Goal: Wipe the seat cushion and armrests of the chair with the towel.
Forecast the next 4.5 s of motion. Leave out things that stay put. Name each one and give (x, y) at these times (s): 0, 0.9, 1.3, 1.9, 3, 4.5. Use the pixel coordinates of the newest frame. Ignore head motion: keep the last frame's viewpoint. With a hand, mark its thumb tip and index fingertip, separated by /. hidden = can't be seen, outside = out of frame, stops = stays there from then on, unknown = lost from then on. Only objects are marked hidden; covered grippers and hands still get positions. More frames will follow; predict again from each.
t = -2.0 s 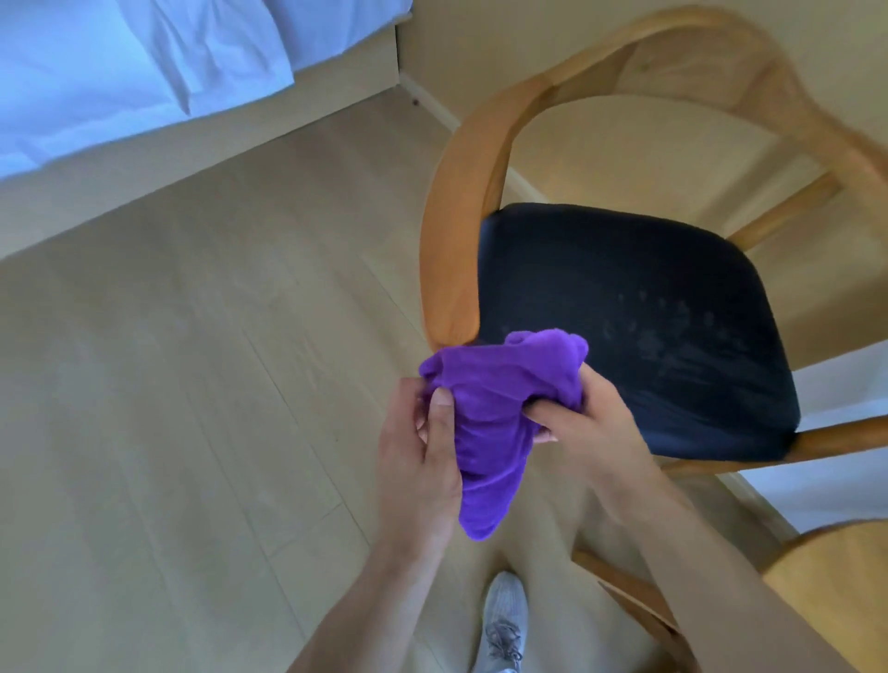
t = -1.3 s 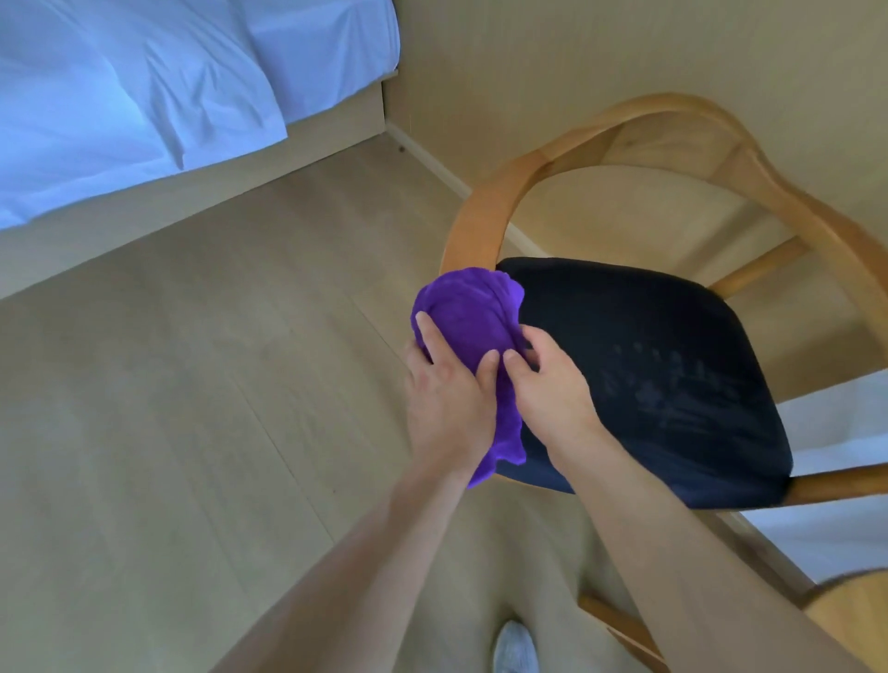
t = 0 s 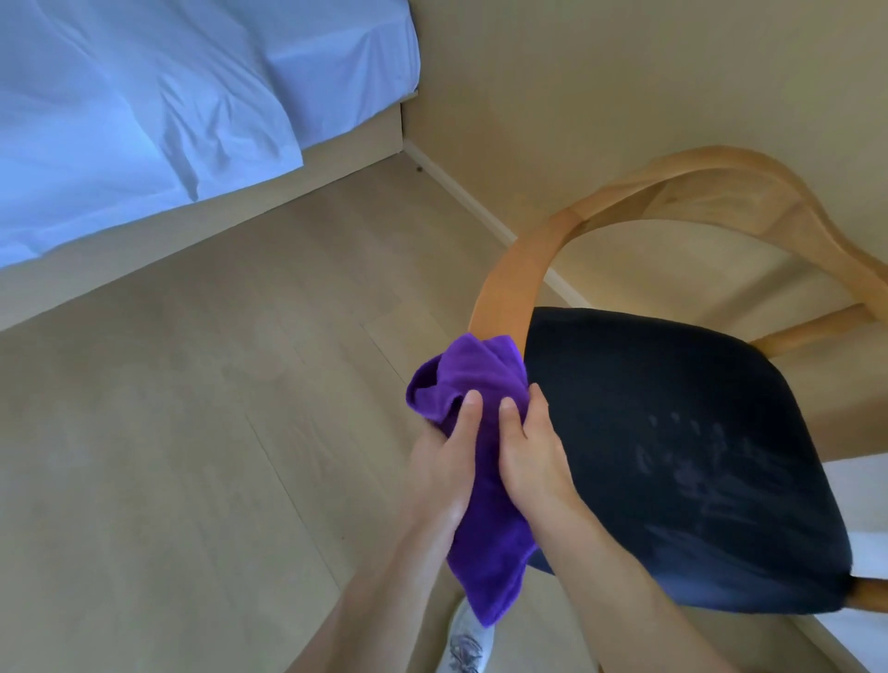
purple towel: (487, 451) (496, 401) (532, 262) (521, 313) (658, 178) (752, 198)
left hand: (474, 396)/(482, 407) (541, 387)/(484, 318) (573, 252)/(574, 193) (543, 337)/(533, 261) (690, 155)/(673, 185) (817, 185)/(811, 176)
right hand: (507, 393)/(533, 375) (573, 364)/(567, 339) (618, 300)/(610, 277) (626, 258)/(631, 236) (694, 186)/(723, 172) (817, 209)/(782, 213)

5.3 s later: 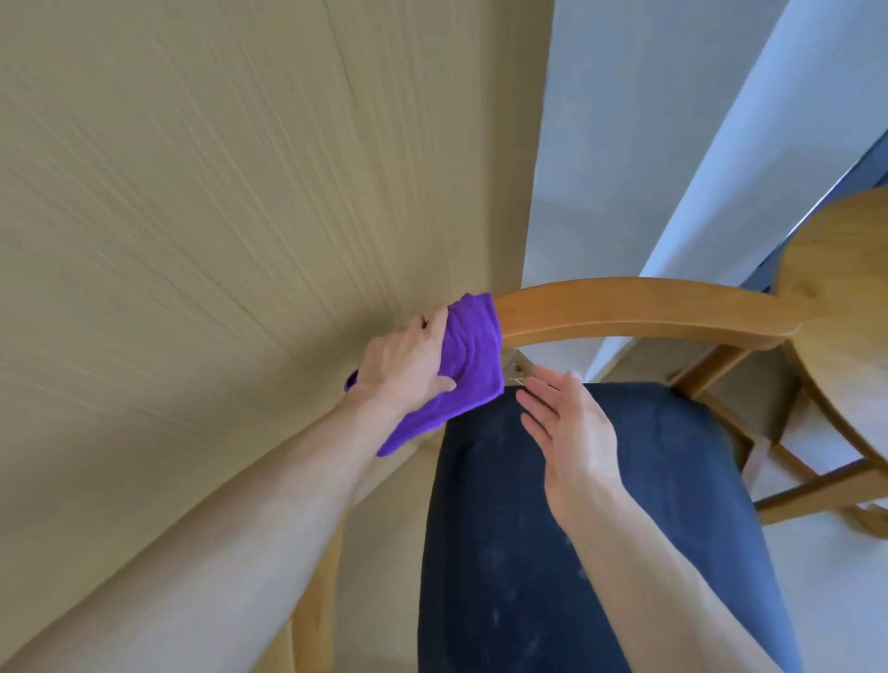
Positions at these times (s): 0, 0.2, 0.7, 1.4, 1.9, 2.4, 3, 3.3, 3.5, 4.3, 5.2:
purple towel: (447, 372) (405, 411) (482, 347) (758, 327) (721, 324) (575, 325) (755, 337) (718, 321) (640, 323) (726, 312) (536, 324)
left hand: (453, 379)/(439, 305) (412, 416)/(393, 347) (503, 362)/(486, 274) (774, 359)/(838, 314) (738, 358)/(759, 270) (613, 294)/(597, 258) (843, 317)/(778, 302) (780, 296)/(717, 289) (682, 287)/(629, 280) (750, 360)/(799, 283) (555, 306)/(539, 290)
right hand: (569, 376)/(532, 369) (582, 361)/(545, 351) (647, 346)/(618, 332) (849, 378)/(824, 364) (784, 350)/(782, 336) (773, 367)/(773, 350) (805, 348)/(826, 335) (763, 338)/(781, 320) (747, 343)/(743, 329) (755, 381)/(733, 365) (554, 337)/(594, 323)

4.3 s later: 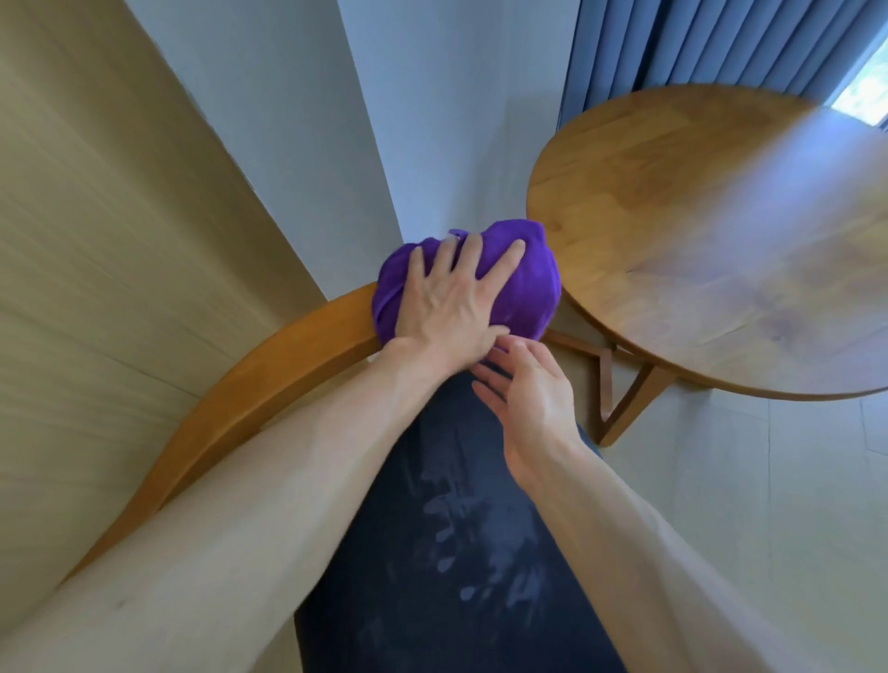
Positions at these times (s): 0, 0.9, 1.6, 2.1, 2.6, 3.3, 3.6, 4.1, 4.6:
purple towel: (472, 284) (286, 379) (303, 373) (491, 299) (393, 316) (207, 459) (148, 527) (74, 640) outside
left hand: (511, 322)/(514, 235) (297, 351)/(289, 333) (315, 343)/(296, 331) (536, 260)/(522, 242) (413, 287)/(409, 262) (195, 439)/(210, 436) (139, 509)/(163, 524) (39, 636)/(87, 591) outside
right hand: (508, 348)/(486, 339) (294, 394)/(344, 353) (328, 361)/(349, 354) (513, 285)/(523, 304) (415, 308)/(428, 325) (215, 447)/(235, 448) (166, 504)/(168, 524) (77, 607)/(127, 622) outside

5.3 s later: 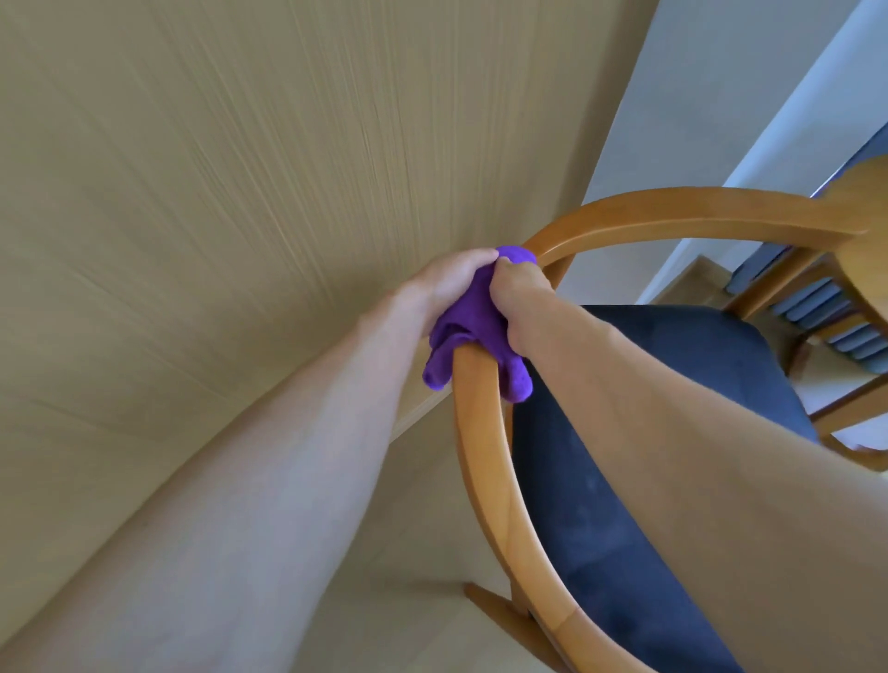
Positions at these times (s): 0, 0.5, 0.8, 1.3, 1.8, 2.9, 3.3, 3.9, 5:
purple towel: (479, 316) (483, 298) (482, 301) (473, 359) (525, 589) (482, 337) (481, 470) outside outside
left hand: (494, 259)/(502, 285) (497, 251)/(500, 271) (481, 259)/(489, 279) (444, 319)/(478, 328) (530, 602)/(477, 517) (484, 293)/(488, 305) (487, 491)/(448, 449) outside outside
right hand: (497, 265)/(494, 279) (498, 259)/(497, 266) (502, 250)/(501, 276) (482, 314)/(493, 319) (534, 569)/(520, 542) (484, 274)/(491, 301) (494, 457)/(498, 405) outside/(676, 630) outside

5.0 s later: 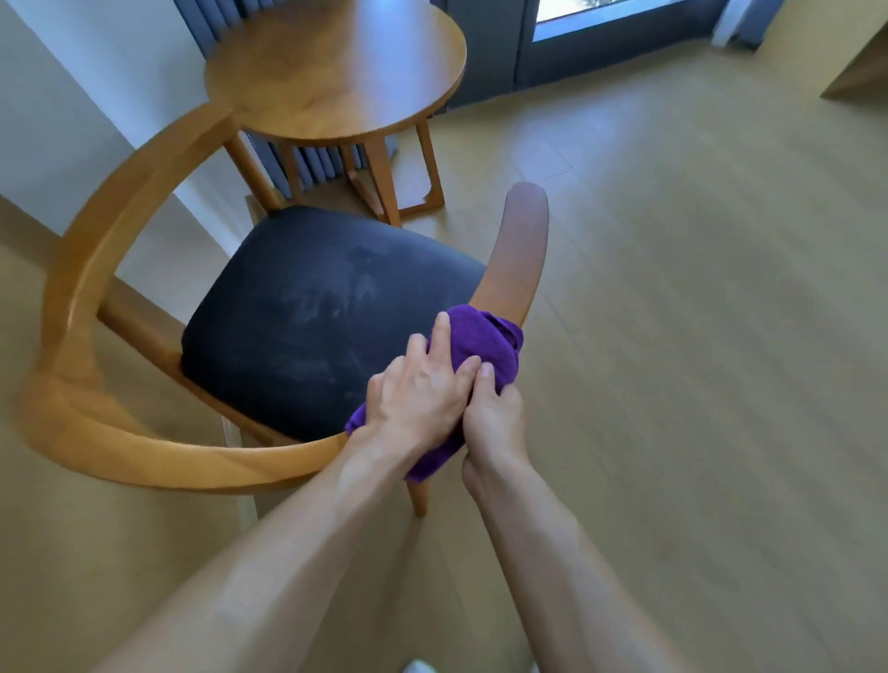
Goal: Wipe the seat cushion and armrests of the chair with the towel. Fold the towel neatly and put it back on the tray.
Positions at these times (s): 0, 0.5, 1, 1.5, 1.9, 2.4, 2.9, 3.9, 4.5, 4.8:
purple towel: (455, 382) (521, 262) (524, 236) (482, 348) (493, 333) (524, 222) (514, 264) (380, 426) (390, 377) (365, 96)
left hand: (474, 350)/(441, 307) (532, 214)/(492, 200) (522, 186)/(506, 174) (472, 333)/(463, 281) (491, 313)/(482, 265) (521, 176)/(511, 172) (516, 233)/(495, 217) (358, 444)/(368, 405) (355, 348)/(365, 337) (326, 2)/outside
right hand: (483, 358)/(463, 381) (546, 223)/(535, 250) (536, 201)/(547, 199) (491, 340)/(530, 310) (498, 316)/(538, 282) (532, 177)/(530, 179) (526, 234)/(553, 210) (406, 431)/(427, 398) (375, 259)/(367, 260) outside

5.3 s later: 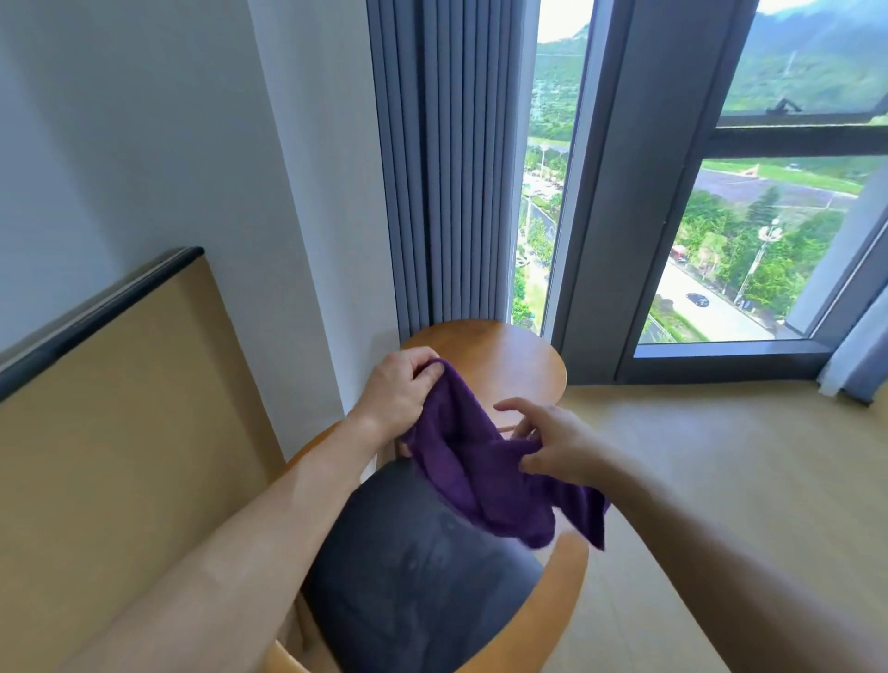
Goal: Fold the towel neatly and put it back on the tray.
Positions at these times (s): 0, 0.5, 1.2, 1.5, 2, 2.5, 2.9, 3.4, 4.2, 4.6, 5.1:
purple towel: (486, 465) (413, 409) (398, 386) (406, 383) (403, 420) (404, 409) (426, 517) (433, 551) (425, 533) (431, 536) (434, 533)
left hand: (438, 362)/(449, 380) (452, 312)/(444, 313) (325, 328)/(315, 337) (316, 357)/(313, 360) (305, 386)/(307, 389) (313, 416)/(321, 417) (388, 596)/(400, 595) (390, 604)/(381, 581) (341, 489)/(343, 488) (366, 521)/(367, 513) (376, 562)/(374, 552)
right hand: (521, 463)/(490, 412) (436, 346)/(435, 330) (449, 340)/(445, 339) (441, 337)/(441, 337) (435, 348)/(431, 349) (452, 367)/(450, 361) (501, 530)/(492, 530) (482, 544)/(460, 527) (429, 454)/(430, 451) (447, 484)/(434, 476) (476, 502)/(469, 497)

